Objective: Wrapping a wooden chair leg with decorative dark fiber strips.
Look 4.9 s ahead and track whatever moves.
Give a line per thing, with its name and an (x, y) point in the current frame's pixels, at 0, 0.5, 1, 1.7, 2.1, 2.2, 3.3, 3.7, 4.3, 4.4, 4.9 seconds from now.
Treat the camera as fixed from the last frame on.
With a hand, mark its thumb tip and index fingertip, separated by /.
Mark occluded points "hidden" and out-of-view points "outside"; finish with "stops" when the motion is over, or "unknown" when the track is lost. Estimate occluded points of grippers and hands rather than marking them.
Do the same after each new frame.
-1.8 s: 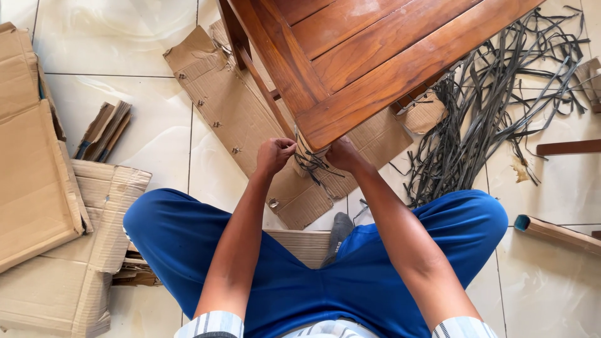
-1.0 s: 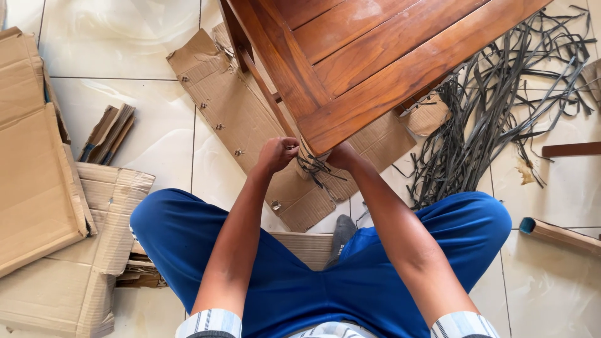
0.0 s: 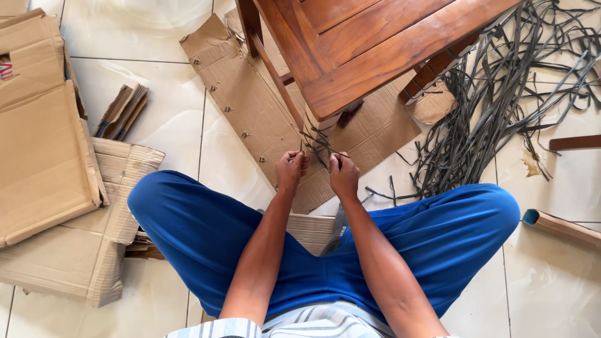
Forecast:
dark fiber strip: (317, 156) (314, 168) (315, 169) (316, 169) (316, 170) (315, 167) (308, 164) (307, 163) (306, 160) (306, 157) (310, 157)
left hand: (302, 153)/(302, 154) (310, 160)/(309, 161) (308, 155)/(306, 156) (317, 161)/(315, 164) (314, 164)/(312, 165) (311, 164)/(311, 166) (311, 169)/(308, 170) (307, 179)/(310, 176) (303, 160)/(300, 161) (301, 154)/(301, 158) (309, 156)/(308, 157)
right hand: (332, 157)/(331, 159) (328, 164)/(323, 167) (325, 169)/(321, 173) (314, 175)/(313, 179) (324, 180)/(323, 176) (328, 172)/(330, 168) (310, 170)/(310, 168) (308, 166)/(306, 162) (308, 165)/(306, 163) (309, 164)/(308, 162) (313, 163)/(314, 161)

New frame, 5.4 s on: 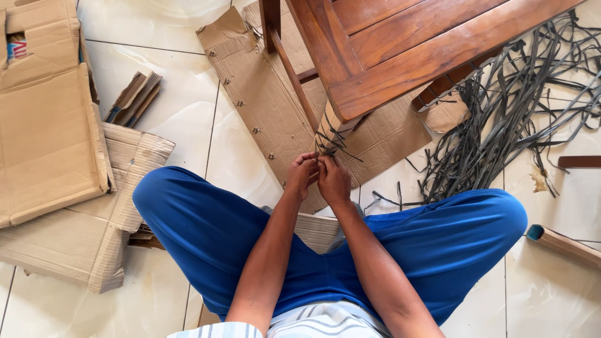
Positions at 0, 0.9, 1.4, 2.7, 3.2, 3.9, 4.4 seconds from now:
left hand: (316, 160)/(316, 154) (311, 158)/(311, 156) (309, 150)/(309, 151) (317, 170)/(318, 165) (314, 172)/(316, 165) (304, 143)/(315, 154) (320, 156)/(318, 159)
right hand: (321, 165)/(318, 161) (331, 163)/(333, 162) (336, 165)/(339, 164) (322, 162)/(324, 165) stops

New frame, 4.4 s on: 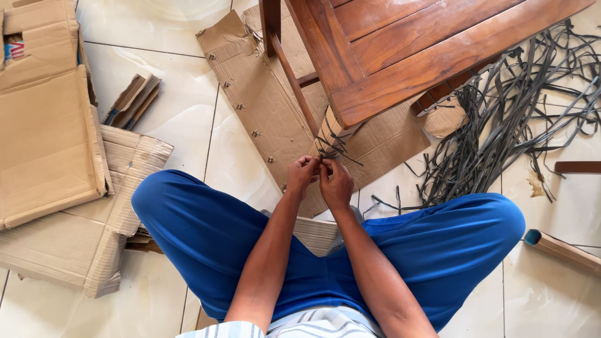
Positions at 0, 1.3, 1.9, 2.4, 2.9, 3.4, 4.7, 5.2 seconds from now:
left hand: (319, 159)/(317, 161) (318, 165)/(319, 159) (317, 160)/(317, 157) (319, 161)/(319, 157) (322, 160)/(319, 158) (336, 178)/(331, 175) (351, 191)/(350, 185) (354, 190)/(353, 185)
right hand: (323, 166)/(323, 164) (322, 165)/(320, 162) (326, 164)/(331, 162) (328, 164)/(333, 161) (351, 159)/(350, 158) (362, 181)/(364, 176) (377, 191)/(375, 194) (387, 200)/(391, 200)

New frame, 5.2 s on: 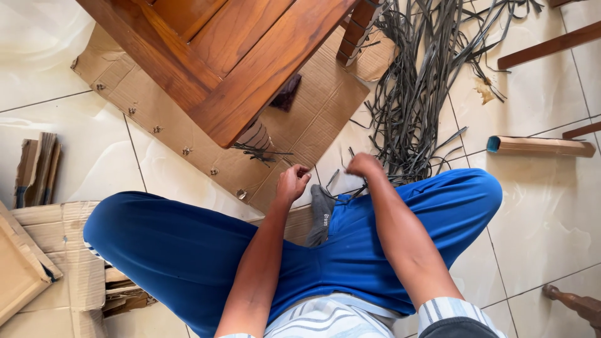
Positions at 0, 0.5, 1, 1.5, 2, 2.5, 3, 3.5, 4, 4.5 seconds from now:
dark fiber strip: (351, 164) (313, 155) (292, 148) (262, 159) (253, 161) (244, 164) (264, 159) (261, 180) (265, 183) (264, 179)
left hand: (309, 176)/(308, 171) (312, 155)/(313, 155) (279, 165)/(276, 165) (240, 154)/(248, 151) (241, 155)/(249, 149) (240, 164)/(239, 156) (252, 174)/(250, 174) (258, 176)/(255, 174) (262, 175)/(261, 176) (266, 179)/(263, 179)
right hand: (347, 171)/(353, 169) (316, 160)/(317, 161) (320, 144)/(320, 146) (274, 142)/(274, 142) (274, 152)/(275, 154) (276, 149)/(278, 152) (282, 162)/(282, 159) (273, 181)/(272, 179) (268, 193)/(266, 191) (268, 190)/(267, 187)

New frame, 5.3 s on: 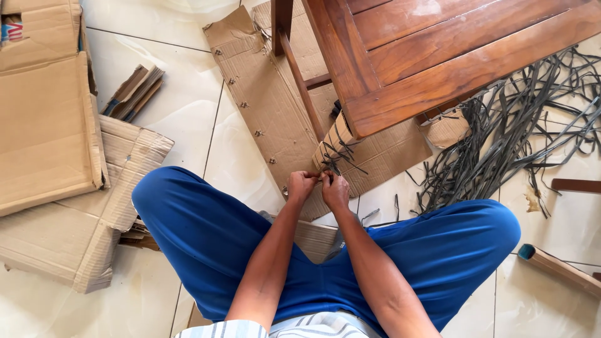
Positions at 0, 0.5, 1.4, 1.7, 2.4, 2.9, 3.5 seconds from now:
left hand: (317, 180)/(317, 176) (315, 181)/(316, 176) (310, 162)/(313, 174) (316, 173)/(314, 172) (315, 176)/(313, 173) (311, 182)/(314, 178) (308, 169)/(308, 169)

